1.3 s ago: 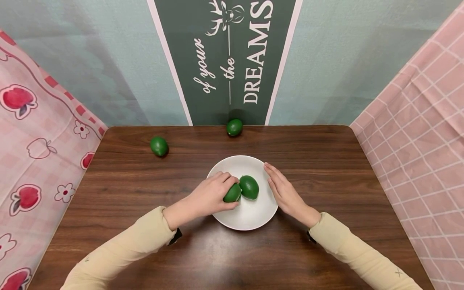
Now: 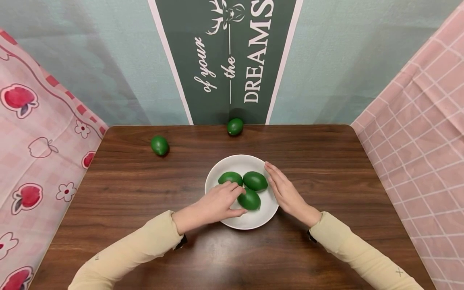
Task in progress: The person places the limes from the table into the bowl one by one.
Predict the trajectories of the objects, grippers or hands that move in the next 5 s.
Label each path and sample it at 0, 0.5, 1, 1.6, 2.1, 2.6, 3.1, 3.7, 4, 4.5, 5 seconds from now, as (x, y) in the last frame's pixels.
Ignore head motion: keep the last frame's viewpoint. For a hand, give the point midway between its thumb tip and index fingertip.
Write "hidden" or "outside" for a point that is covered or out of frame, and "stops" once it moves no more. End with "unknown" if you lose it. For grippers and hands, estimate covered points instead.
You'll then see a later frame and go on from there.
left hand: (250, 205) (239, 198) (229, 191) (222, 184) (214, 175) (209, 167) (206, 161) (197, 155) (194, 152) (186, 146) (179, 140)

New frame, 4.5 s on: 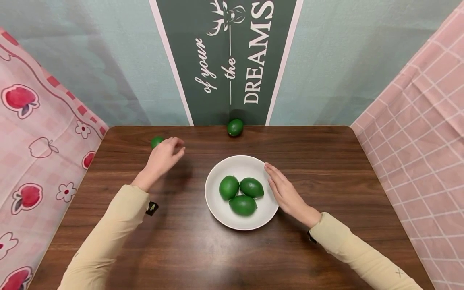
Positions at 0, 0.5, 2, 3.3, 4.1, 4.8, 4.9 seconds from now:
left hand: (186, 147) (179, 141) (164, 136) stops

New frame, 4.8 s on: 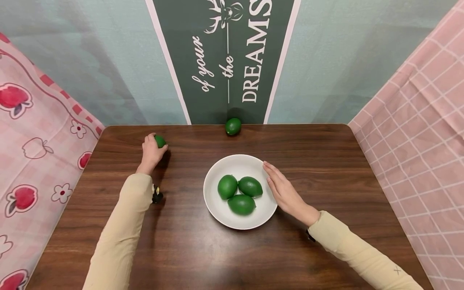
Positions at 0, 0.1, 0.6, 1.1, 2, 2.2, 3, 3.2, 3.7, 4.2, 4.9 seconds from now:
green lime: (159, 142) (159, 141) (159, 141) (159, 141) (165, 140) (168, 140) (176, 140) (178, 141) (184, 143) (191, 145) (198, 150)
left hand: (162, 139) (162, 138) (163, 137) (163, 137) (170, 136) (172, 136) (181, 137) (184, 137) (191, 138) (199, 141) (207, 146)

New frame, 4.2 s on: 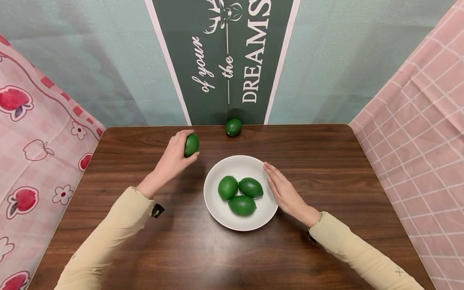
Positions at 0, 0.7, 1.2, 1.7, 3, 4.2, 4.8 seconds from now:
green lime: (191, 146) (198, 150) (204, 155) (210, 160) (221, 174) (228, 189) (228, 192)
left hand: (199, 142) (207, 146) (213, 152) (220, 158) (232, 172) (237, 190) (238, 193)

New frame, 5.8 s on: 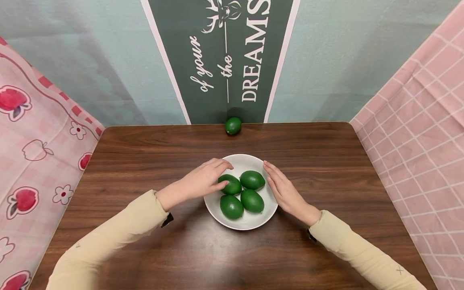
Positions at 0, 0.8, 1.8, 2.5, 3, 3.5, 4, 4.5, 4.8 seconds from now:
left hand: (235, 176) (229, 173) (229, 160) (232, 147) (234, 140) (234, 134) (232, 129) (231, 126) (231, 124)

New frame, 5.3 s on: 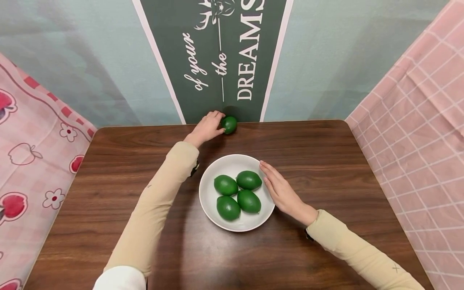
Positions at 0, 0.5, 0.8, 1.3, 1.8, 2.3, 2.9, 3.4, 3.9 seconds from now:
green lime: (228, 125) (228, 125) (228, 125) (230, 127) (229, 131) (229, 136) (228, 138) stops
left hand: (228, 122) (232, 123) (234, 124) (236, 129) (236, 131) (235, 135) (235, 138) stops

